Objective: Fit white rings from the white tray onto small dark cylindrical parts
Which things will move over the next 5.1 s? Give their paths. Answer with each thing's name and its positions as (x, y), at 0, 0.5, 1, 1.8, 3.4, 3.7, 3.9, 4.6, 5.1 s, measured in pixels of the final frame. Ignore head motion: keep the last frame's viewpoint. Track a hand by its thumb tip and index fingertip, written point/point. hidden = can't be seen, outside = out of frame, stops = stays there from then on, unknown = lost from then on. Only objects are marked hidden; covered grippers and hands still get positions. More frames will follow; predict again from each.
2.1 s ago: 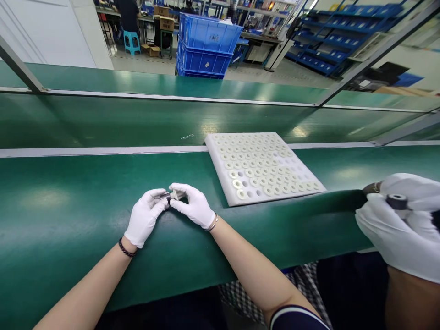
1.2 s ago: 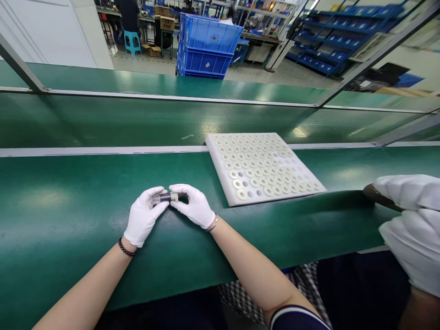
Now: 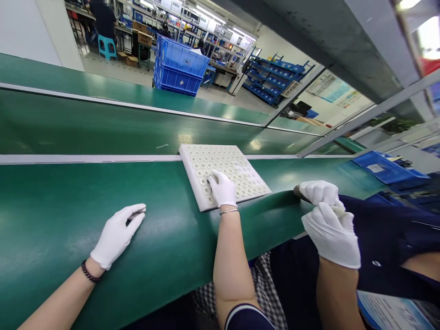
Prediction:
dark cylindrical part with white ring: hidden hidden hidden hidden hidden hidden hidden (175, 212) (145, 202)
left hand: (144, 214)/(144, 208) (144, 215)/(146, 209) (144, 215)/(146, 210) (146, 216)/(150, 211) (144, 217)/(147, 211) (142, 216)/(145, 210) (143, 215)/(146, 210) (148, 223)/(152, 205) (144, 212)/(140, 198)

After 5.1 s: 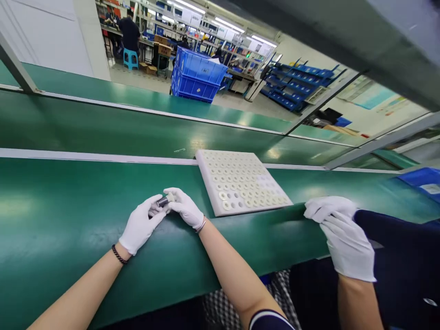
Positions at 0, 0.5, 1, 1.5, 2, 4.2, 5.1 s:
dark cylindrical part with white ring: (165, 202) (161, 207) (162, 209) (160, 206) (159, 212) hidden hidden
left hand: (164, 211)/(161, 197) (162, 210)/(160, 203) (165, 212)/(163, 205) (164, 208)/(160, 202) (157, 207)/(156, 208) unknown
right hand: (168, 206)/(165, 192) (165, 207)/(166, 207) (170, 198)/(168, 218) (160, 215)/(160, 199) (154, 224)/(157, 206) (343, 259)/(304, 243) (399, 266)/(344, 255)

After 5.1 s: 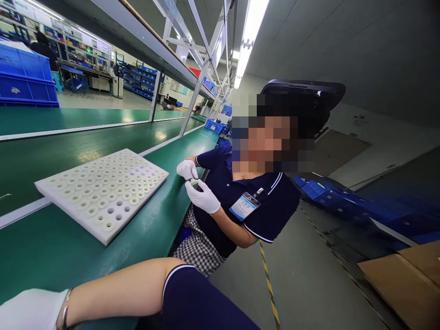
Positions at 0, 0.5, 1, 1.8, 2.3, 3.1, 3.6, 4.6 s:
right hand: (202, 181)/(188, 194) (202, 178)/(186, 188) outside outside outside outside outside (108, 216)/(105, 207)

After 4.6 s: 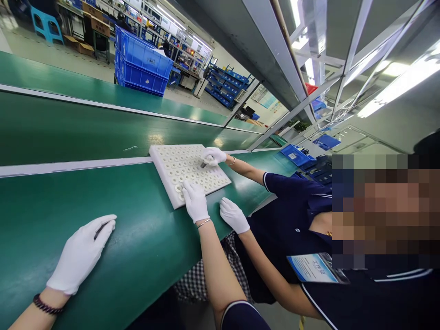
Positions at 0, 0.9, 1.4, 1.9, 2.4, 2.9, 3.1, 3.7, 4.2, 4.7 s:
dark cylindrical part with white ring: hidden (192, 177) (188, 173) (166, 192) (104, 221) (105, 219) (109, 217) (105, 216) (101, 216) (106, 218)
right hand: (186, 189)/(183, 182) (186, 177)/(190, 176) (185, 164)/(190, 174) (164, 188)/(165, 185) (102, 217)/(110, 212) (100, 229)/(100, 221) (101, 225)/(103, 209) (113, 205)/(111, 207) (113, 217)/(108, 211) (108, 213)/(108, 211)

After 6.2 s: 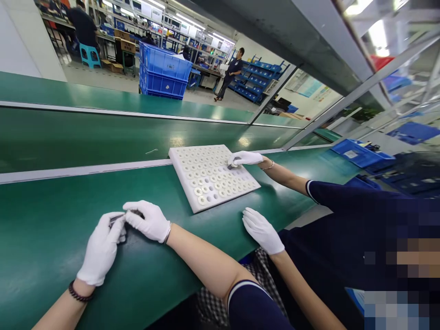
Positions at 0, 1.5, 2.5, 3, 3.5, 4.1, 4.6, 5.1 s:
dark cylindrical part with white ring: (124, 218) (214, 194) hidden hidden hidden hidden hidden hidden
dark cylindrical part with white ring: hidden hidden hidden (204, 170) (208, 164) (128, 217) (124, 223) (128, 228)
left hand: (124, 216)/(125, 216) (116, 214)/(126, 214) (116, 215)/(125, 213) (118, 215)/(126, 213) (122, 213)/(127, 209) (134, 218)/(132, 210) unknown
right hand: (125, 217)/(124, 209) (214, 192)/(214, 188) (222, 183)/(227, 178) (346, 208)/(302, 206) (200, 168)/(201, 168) (129, 210)/(135, 206) (122, 223)/(129, 217) (115, 248)/(121, 233)

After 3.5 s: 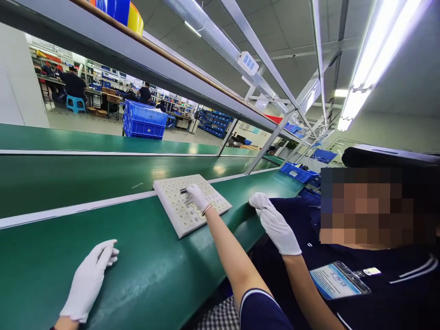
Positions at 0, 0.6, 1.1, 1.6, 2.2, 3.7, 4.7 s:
dark cylindrical part with white ring: (185, 191) (116, 250) (114, 255) (116, 262) (116, 256) (117, 245) (116, 247)
left hand: (112, 244)/(115, 243) (123, 249)/(119, 244) unknown
right hand: (179, 194)/(181, 195) (117, 243)/(122, 239) (113, 253)/(118, 249) (104, 282)/(110, 267) (115, 250)/(118, 254) (118, 251)/(120, 238) (120, 246)/(119, 240)

